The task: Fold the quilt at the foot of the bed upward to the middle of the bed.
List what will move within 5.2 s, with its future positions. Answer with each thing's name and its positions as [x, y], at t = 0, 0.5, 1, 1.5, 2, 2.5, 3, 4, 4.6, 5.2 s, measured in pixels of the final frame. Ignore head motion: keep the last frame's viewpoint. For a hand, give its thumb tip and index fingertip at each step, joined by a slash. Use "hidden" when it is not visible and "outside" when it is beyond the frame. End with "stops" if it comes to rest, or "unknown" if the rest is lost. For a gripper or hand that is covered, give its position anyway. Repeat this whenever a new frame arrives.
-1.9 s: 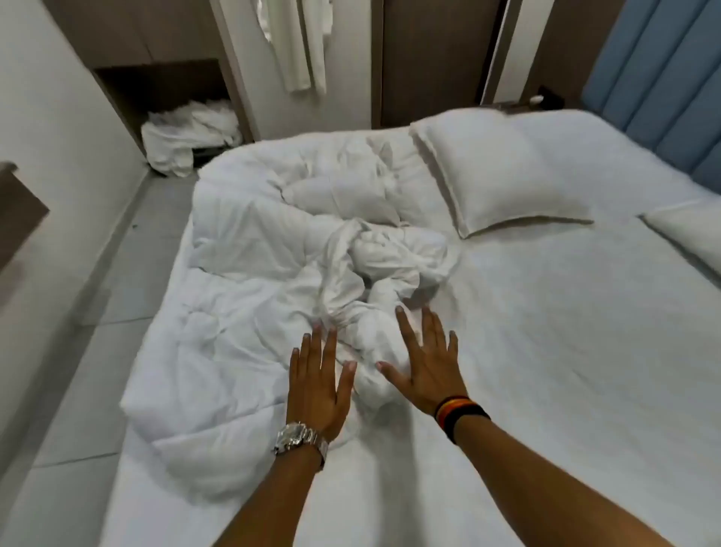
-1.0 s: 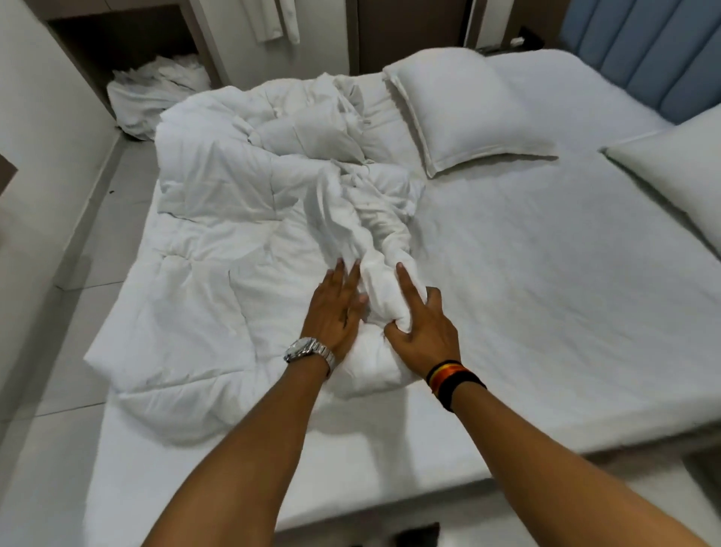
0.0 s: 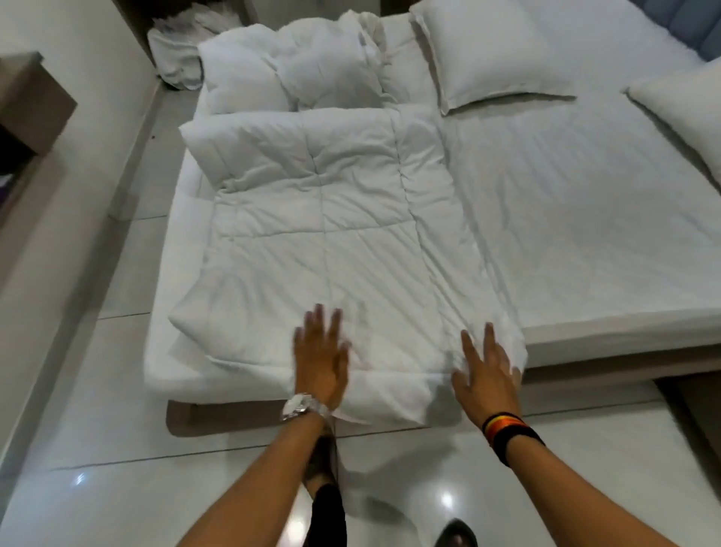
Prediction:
white quilt: [327, 192] [292, 190] [274, 199] [262, 209] [250, 188] [245, 197] [254, 161] [262, 119] [246, 60] [237, 43]
left hand: [345, 341]/[336, 310] [220, 294]/[171, 272] [202, 336]/[158, 326] [163, 360]/[120, 359] [170, 298]/[147, 303] [146, 254]/[129, 255] [210, 170]/[196, 176] [206, 117]/[201, 127] [230, 11]/[223, 32] [200, 18]/[202, 33]
right hand: [454, 371]/[468, 331] [260, 308]/[274, 271] [252, 345]/[273, 305] [254, 352]/[272, 316] [223, 298]/[245, 270] [197, 276]/[229, 253] [220, 227]/[250, 214] [230, 144]/[255, 141] [227, 41]/[251, 34] [213, 60]/[235, 53]

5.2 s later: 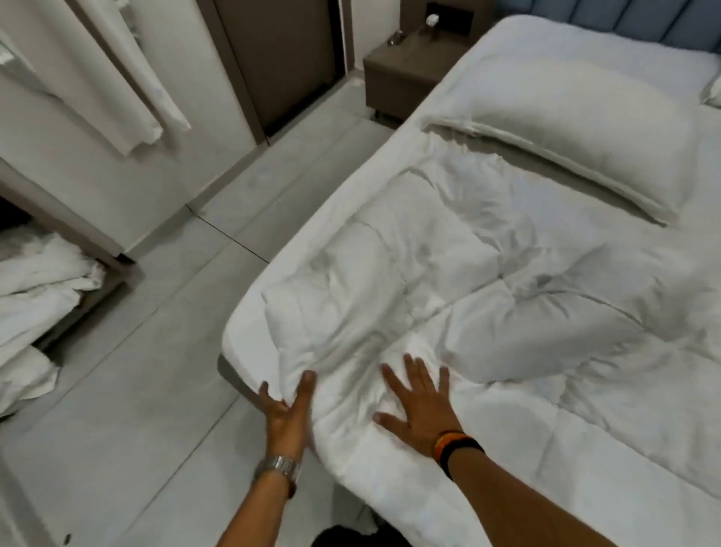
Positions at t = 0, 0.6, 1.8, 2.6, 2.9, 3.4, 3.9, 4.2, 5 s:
white quilt: [530, 378] [416, 298] [334, 249] [380, 215] [387, 201] [385, 168] [385, 191] [412, 203] [357, 244]
left hand: [307, 370]/[267, 375] [262, 233]/[224, 252] [289, 201]/[288, 209] [336, 157]/[339, 129] [360, 158]/[399, 127] [336, 127]/[372, 96] [338, 101]/[354, 112] [341, 151]/[366, 137] [274, 248]/[306, 248]
right hand: [375, 411]/[387, 360] [317, 249]/[350, 220] [299, 203]/[337, 201] [325, 188]/[358, 189] [351, 182]/[380, 185] [335, 159]/[363, 168] [315, 167]/[341, 183] [319, 186]/[344, 199] [245, 243]/[245, 295]

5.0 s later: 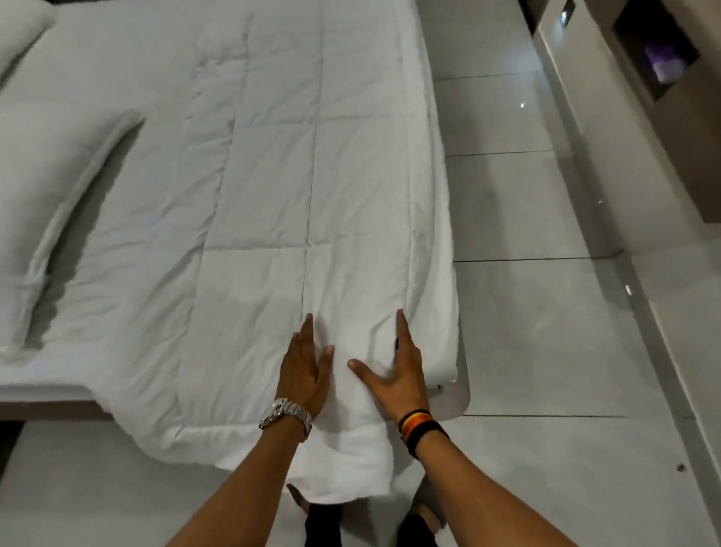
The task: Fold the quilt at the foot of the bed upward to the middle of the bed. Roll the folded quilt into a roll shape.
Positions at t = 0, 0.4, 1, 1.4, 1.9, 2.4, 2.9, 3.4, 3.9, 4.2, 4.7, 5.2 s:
white quilt: [293, 203] [305, 201] [298, 193] [264, 195] [254, 194] [278, 257] [275, 290] [240, 262] [236, 150] [271, 174] [272, 199] [227, 310]
left hand: [329, 347]/[307, 316] [323, 347]/[303, 316] [225, 370]/[192, 353] [181, 350]/[116, 340] [115, 356]/[68, 359] [182, 407]/[145, 421] [185, 396]/[174, 395] [63, 422]/[72, 419] [91, 219]/[80, 223] [146, 245]/[175, 305] [168, 292]/[134, 339] [69, 437]/[36, 492]
right hand: [349, 364]/[402, 311] [351, 361]/[391, 306] [388, 363]/[422, 320] [292, 355]/[322, 319] [270, 397]/[300, 357] [366, 404]/[449, 404] [377, 409]/[443, 397] [416, 415]/[459, 386] [394, 231]/[440, 236] [374, 240]/[421, 294] [379, 285]/[430, 313] [383, 443]/[460, 482]

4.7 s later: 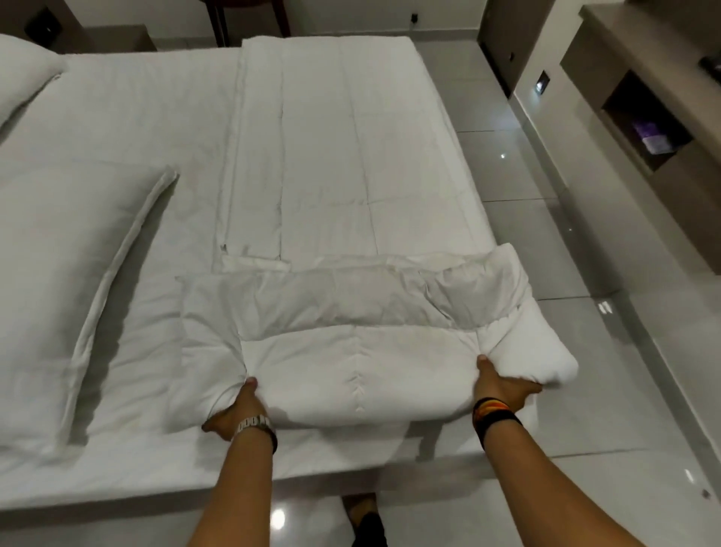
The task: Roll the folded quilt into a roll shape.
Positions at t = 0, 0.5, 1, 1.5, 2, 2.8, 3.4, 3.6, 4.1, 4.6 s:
white quilt: [360, 271] [381, 409] [350, 229] [341, 222] [351, 237] [356, 358] [338, 233] [348, 236] [359, 354] [373, 439]
left hand: [254, 373]/[209, 428] outside [205, 304]/[164, 337] [267, 269]/[199, 288] [252, 298]/[197, 288] [108, 392]/[71, 362] [276, 266]/[204, 306] [279, 277]/[211, 302] [262, 413]/[155, 437] [209, 451]/[82, 418]
right hand: [479, 356]/[527, 381] [557, 541]/outside [481, 287]/[529, 284] [414, 249]/[479, 246] [439, 292]/[488, 273] [538, 314]/[597, 276] [411, 254]/[483, 264] [410, 261]/[474, 257] [452, 383]/[527, 364] [542, 368]/[610, 317]

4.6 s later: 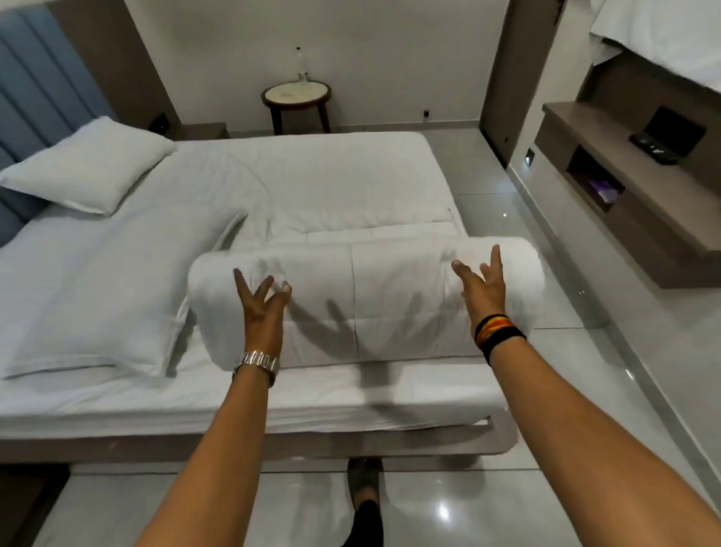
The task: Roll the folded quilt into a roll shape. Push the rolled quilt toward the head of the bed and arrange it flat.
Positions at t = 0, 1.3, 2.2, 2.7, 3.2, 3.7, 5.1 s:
white quilt: [366, 299] [339, 215] [347, 242] [354, 217] [370, 221] [370, 220] outside
left hand: [289, 290]/[236, 273] [305, 273]/[252, 283] [325, 284]/[310, 266] [326, 275]/[311, 258] [356, 292]/[322, 307] [358, 288]/[317, 318] outside
right hand: [451, 266]/[492, 249] [406, 259]/[448, 254] [389, 294]/[396, 264] [374, 256]/[381, 233] [358, 251]/[347, 234] [355, 250]/[348, 243] [65, 178]/[108, 172]

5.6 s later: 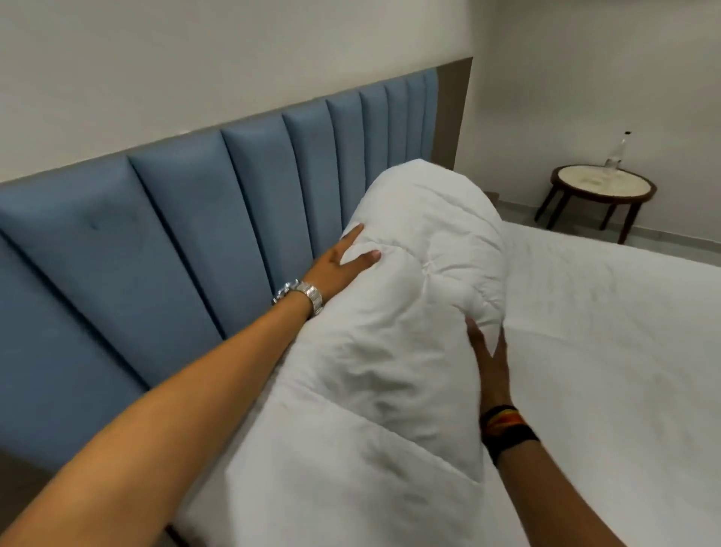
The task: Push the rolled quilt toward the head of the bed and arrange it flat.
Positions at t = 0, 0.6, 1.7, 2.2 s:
white quilt: [383, 361] [281, 336] [347, 328] [347, 328]
white pillow: [553, 478] [553, 478] [494, 395] [331, 327]
left hand: [377, 247]/[361, 221] [306, 371]/[303, 349] [477, 304]/[461, 289] [295, 288]/[295, 267]
right hand: [467, 320]/[493, 309] [340, 366]/[357, 342] [597, 365]/[634, 362] [327, 299]/[368, 281]

